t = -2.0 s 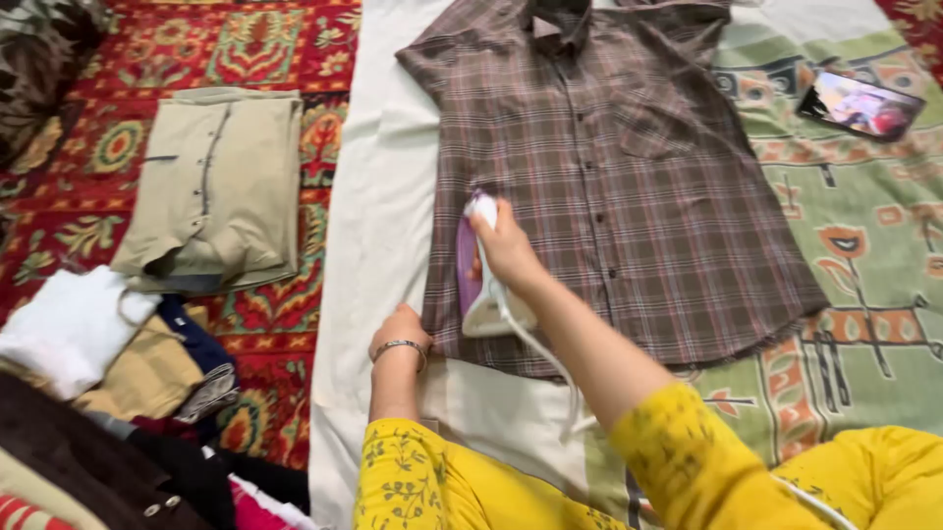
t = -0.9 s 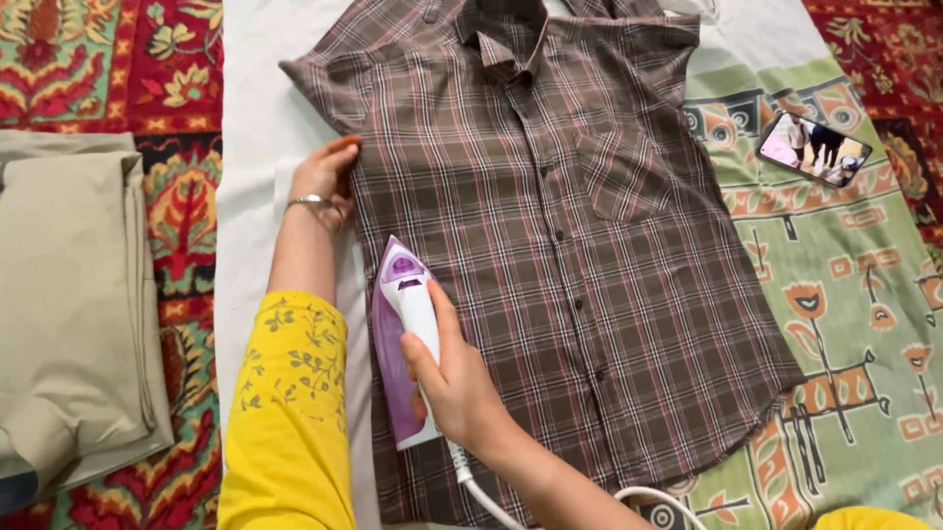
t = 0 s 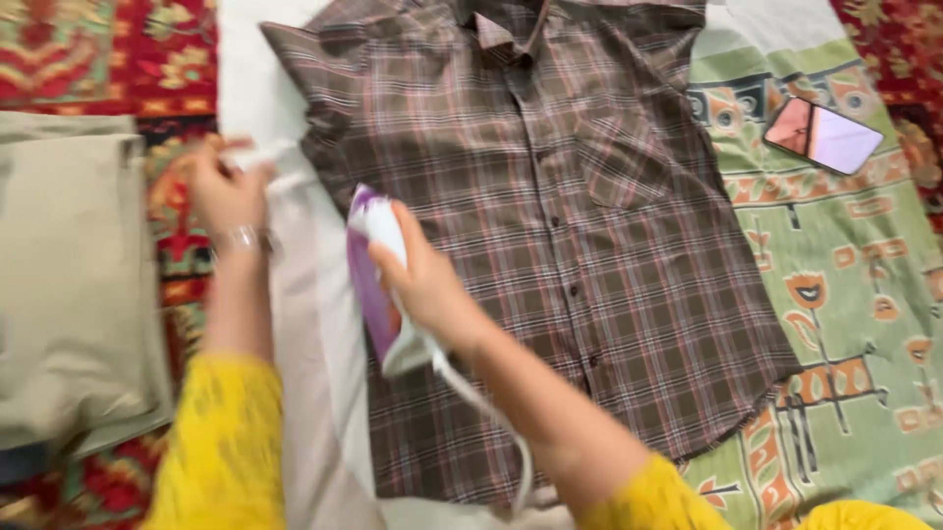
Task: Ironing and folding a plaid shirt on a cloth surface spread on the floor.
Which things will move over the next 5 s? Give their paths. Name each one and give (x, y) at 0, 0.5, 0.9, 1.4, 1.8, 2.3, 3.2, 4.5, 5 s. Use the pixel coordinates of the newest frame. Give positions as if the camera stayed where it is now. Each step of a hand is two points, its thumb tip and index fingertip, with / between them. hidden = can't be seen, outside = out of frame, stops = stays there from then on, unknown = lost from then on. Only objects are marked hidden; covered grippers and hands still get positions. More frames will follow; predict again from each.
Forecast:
purple and white iron: (383, 280) (412, 429) (416, 440) (332, 300) outside (419, 224) (484, 239) (615, 438) (631, 436)
left hand: (271, 171)/(247, 149) (331, 370)/(353, 370) (345, 236)/(354, 243) (305, 454)/(297, 444) (344, 408)/(337, 367) (371, 392)/(335, 350) (444, 395)/(422, 343) (530, 519)/(526, 508) (532, 510)/(535, 477)
right hand: (375, 251)/(397, 204) (417, 419)/(432, 355) (415, 439)/(435, 377) (297, 250)/(331, 202) outside/(432, 504) (398, 171)/(424, 134) (489, 194)/(512, 160) (627, 420)/(634, 371) (640, 415)/(636, 354)

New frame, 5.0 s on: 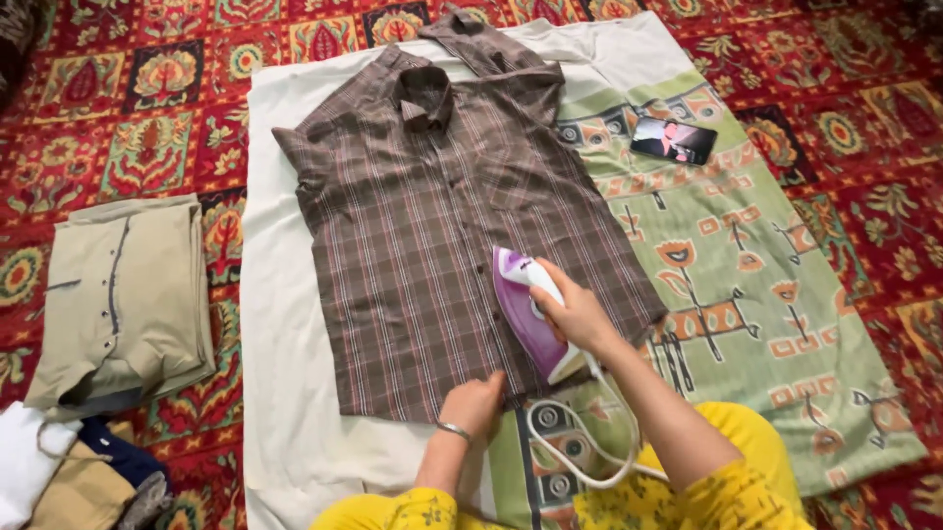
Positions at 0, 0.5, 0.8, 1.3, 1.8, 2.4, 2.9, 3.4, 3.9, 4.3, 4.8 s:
purple and white iron: (536, 312) (477, 177) (520, 253) (526, 168) (611, 278) (592, 444) (454, 385) (298, 220) (327, 349) (350, 404) (375, 450)
left hand: (496, 400)/(499, 380) (522, 373)/(495, 333) (524, 359)/(497, 321) (526, 324)/(501, 289) (537, 354)/(496, 300) (528, 478)/(520, 448) (385, 390)/(366, 377) (389, 399)/(344, 375) (379, 398)/(335, 373) (378, 418)/(331, 377) outside
right hand: (534, 291)/(537, 261) (476, 170)/(481, 155) (527, 256)/(536, 229) (544, 166)/(553, 147) (620, 266)/(630, 249) (606, 416)/(545, 377) (470, 356)/(465, 313) (329, 208)/(340, 180) (375, 329)/(384, 291) (385, 367)/(393, 324) (401, 353)/(403, 317)

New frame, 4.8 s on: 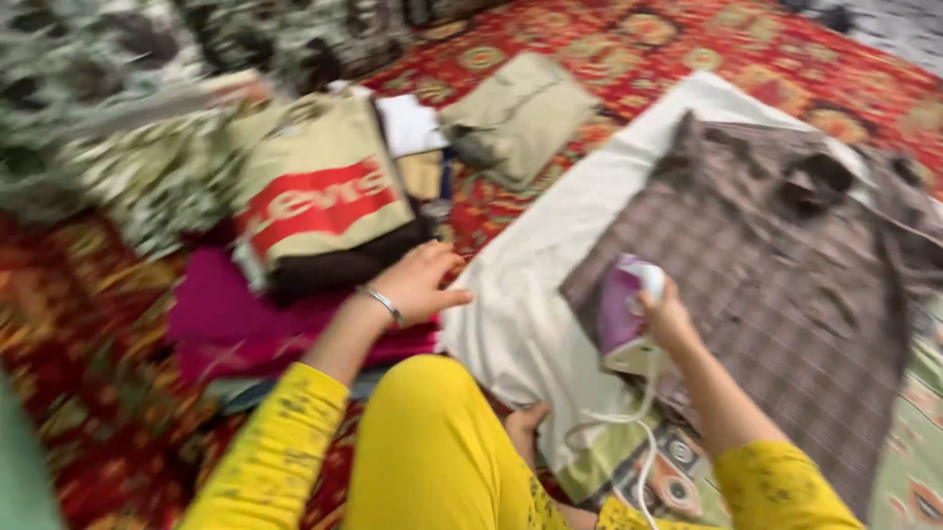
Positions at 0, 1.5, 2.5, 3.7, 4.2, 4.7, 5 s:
purple and white iron: (631, 312) hidden (413, 201) (652, 274) (673, 314) (870, 284) (875, 290)
left hand: (468, 299)/(460, 262) outside (299, 281)/(291, 243) (580, 310)/(579, 296) (666, 223)/(678, 205) (724, 380)/(736, 348) (724, 384)/(736, 360)
right hand: (640, 293)/(663, 274) outside unknown

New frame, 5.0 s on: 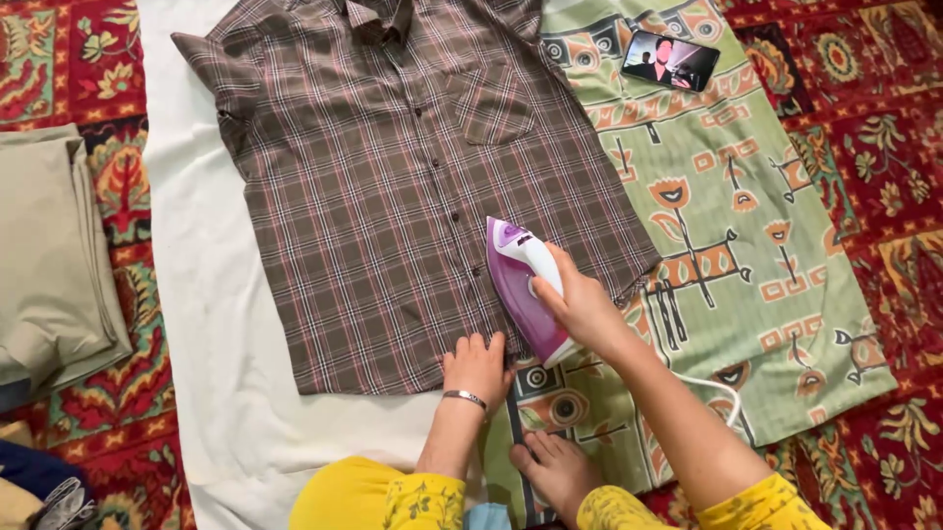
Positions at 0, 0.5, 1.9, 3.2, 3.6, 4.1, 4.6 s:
purple and white iron: (530, 291) (523, 303) (518, 309) (595, 200) (708, 254) (718, 209) (718, 209)
brown plaid shirt: (439, 184) (439, 184) (439, 184) (439, 184) (439, 184) (420, 206) (467, 277)
left hand: (512, 371)/(497, 335) (492, 348)/(480, 305) (496, 353)/(476, 302) (492, 340)/(477, 294) (477, 381)/(465, 340) (300, 374)/(301, 340) (330, 444)/(328, 446)
right hand: (536, 282)/(548, 242) (531, 295)/(544, 256) (532, 297)/(542, 256) (602, 167)/(618, 152) (730, 238)/(757, 214) (612, 272)/(593, 245) (668, 291)/(657, 289)

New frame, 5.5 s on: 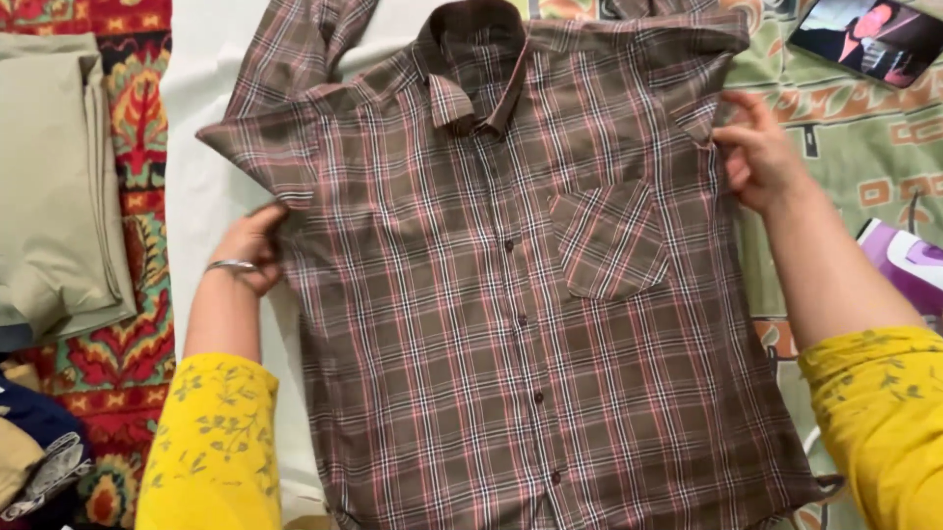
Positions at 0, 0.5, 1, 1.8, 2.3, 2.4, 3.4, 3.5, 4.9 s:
purple and white iron: (905, 265) (905, 265) (861, 298) (553, 219) (696, 225) (706, 243) (669, 251) (632, 230) (592, 311)
brown plaid shirt: (523, 287) (519, 298) (527, 361) (527, 361) (527, 361) (527, 361) (527, 361) (527, 361) (531, 332)
left hand: (279, 210)/(279, 212) (261, 273)/(246, 281) (497, 358)/(499, 325) (546, 381)/(513, 330) (599, 336)/(565, 274) (600, 333)/(566, 271) (596, 306)/(567, 256) (584, 273)/(573, 228) (420, 154)/(430, 116)
right hand: (720, 129)/(725, 98) (757, 210)/(781, 169) outside (567, 226)/(590, 171) (755, 238)/(802, 193) (774, 253)/(817, 209) (740, 272)/(787, 224) (684, 237)/(727, 186) (609, 311)/(641, 233)

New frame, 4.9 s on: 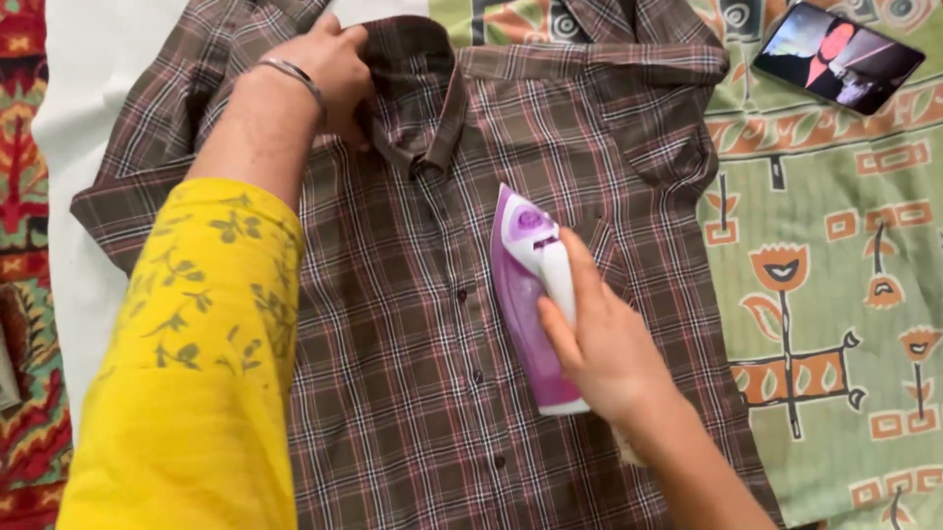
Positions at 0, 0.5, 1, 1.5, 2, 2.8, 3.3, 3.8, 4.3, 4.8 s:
purple and white iron: (541, 299) (391, 393) (292, 186) (274, 227) (210, 463) outside (524, 309) (653, 334) (812, 338) (891, 368)
brown plaid shirt: (469, 324) (457, 357) (440, 359) (467, 354) (480, 377) (480, 377) (480, 377) (480, 377) (480, 377) (479, 335)
left hand: (359, 139)/(369, 100) (228, 153)/(200, 123) (2, 164)/outside (214, 308)/(200, 319) (124, 377)/(97, 371) (340, 390)/(337, 345) (464, 343)/(449, 291) (505, 335)/(458, 283) (529, 403)/(519, 364) outside/(557, 517)
right hand: (542, 302)/(573, 225) (377, 439)/(400, 337) (233, 145)/(264, 66) (222, 175)/(248, 101) (157, 489)/(178, 381) outside/(501, 484) (521, 297)/(525, 227) (676, 318)/(692, 257) (854, 326)/(888, 290) (695, 451)/(719, 427)

